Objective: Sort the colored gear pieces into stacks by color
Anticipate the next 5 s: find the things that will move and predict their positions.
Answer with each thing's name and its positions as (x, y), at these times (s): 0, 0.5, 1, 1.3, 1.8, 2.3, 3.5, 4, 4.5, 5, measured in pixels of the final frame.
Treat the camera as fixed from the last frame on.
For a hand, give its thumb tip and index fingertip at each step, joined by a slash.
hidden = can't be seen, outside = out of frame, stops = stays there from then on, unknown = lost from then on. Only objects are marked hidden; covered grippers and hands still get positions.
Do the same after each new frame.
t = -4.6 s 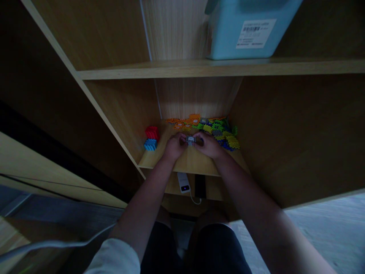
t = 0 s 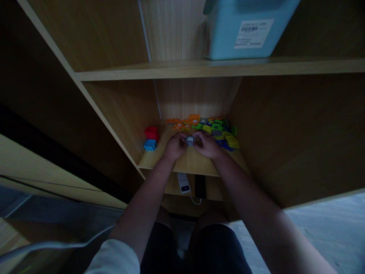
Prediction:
gray gear piece with white center: (203, 121) (203, 121) (203, 121) (203, 121) (201, 120) (189, 134) (190, 137) stops
left hand: (185, 144)/(186, 139) (185, 144)/(186, 139) (182, 141)/(183, 137) (181, 140)/(182, 136) (181, 139)/(182, 136) (187, 137)/(187, 132) (180, 139)/(183, 135) (183, 143)/(185, 138) stops
right hand: (194, 144)/(192, 137) (194, 144)/(192, 137) (197, 136)/(197, 133) (199, 129)/(200, 127) (199, 123)/(197, 123) (193, 136)/(190, 135) (192, 140)/(193, 139) (192, 142)/(193, 139) (192, 142)/(193, 139) (193, 139)/(193, 138)

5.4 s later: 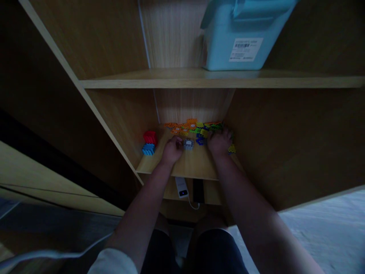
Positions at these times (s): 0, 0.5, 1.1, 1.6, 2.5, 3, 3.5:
gray gear piece with white center: hidden hidden (208, 130) (221, 128) (189, 140) stops

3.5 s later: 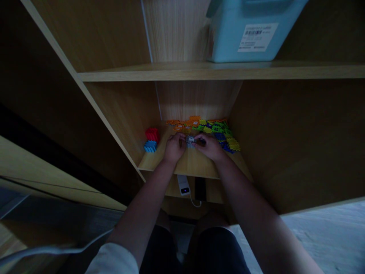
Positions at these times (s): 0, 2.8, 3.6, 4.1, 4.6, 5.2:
gray gear piece with white center: hidden hidden (181, 134) (185, 137) (186, 137) (191, 138)
left hand: (182, 142)/(186, 138) (178, 141)/(179, 141) (180, 133)/(177, 127) (185, 135)/(181, 130) (187, 134)/(181, 129) (187, 139)/(185, 135)
right hand: (193, 144)/(194, 140) (206, 131)/(202, 138) (194, 139)/(191, 135) (187, 144)/(185, 141) (189, 144)/(187, 139) (193, 143)/(193, 140)

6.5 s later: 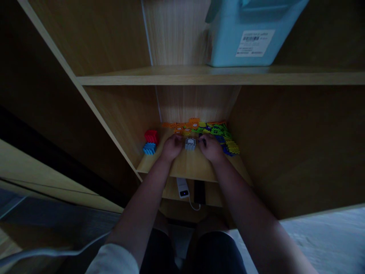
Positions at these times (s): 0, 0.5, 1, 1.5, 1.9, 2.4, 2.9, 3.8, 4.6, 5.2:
plain gray gear piece: hidden hidden hidden hidden hidden hidden hidden (209, 130) (191, 135) (190, 139)
left hand: (181, 142)/(182, 139) (181, 142)/(183, 142) (181, 142)/(184, 142) (181, 142)/(184, 143) (181, 142)/(184, 143) (181, 142)/(184, 143) (181, 143)/(184, 143) (180, 139)/(182, 134) (188, 140)/(189, 134) (186, 146)/(186, 134)
right hand: (200, 140)/(198, 141) (206, 141)/(205, 143) (206, 134)/(206, 134) (206, 130)/(210, 127) (198, 133)/(198, 129) (210, 132)/(213, 127) (209, 130)/(211, 128) (211, 131)/(208, 129) (194, 140)/(192, 136) (194, 142)/(194, 139)

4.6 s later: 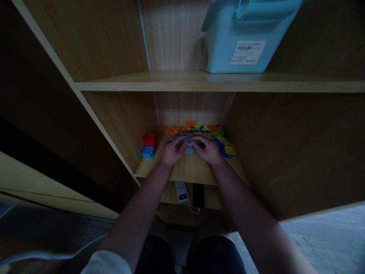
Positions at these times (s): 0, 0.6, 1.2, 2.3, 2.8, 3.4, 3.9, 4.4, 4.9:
dark gray gear piece: hidden hidden hidden hidden hidden hidden hidden (206, 144) (194, 141)
left hand: (187, 143)/(188, 137) (185, 149)/(185, 137) (184, 144)/(186, 143) (187, 145)/(187, 144) (186, 151)/(185, 139) (188, 150)/(185, 140) (185, 150)/(185, 140) (184, 149)/(185, 140) (186, 144)/(185, 137)
right hand: (192, 143)/(190, 140) (192, 145)/(193, 143) (193, 142)/(190, 142) (191, 145)/(189, 143) (192, 146)/(193, 143) (191, 148)/(192, 145) (207, 139)/(207, 143) (203, 145)/(204, 144) (197, 141)/(195, 140)

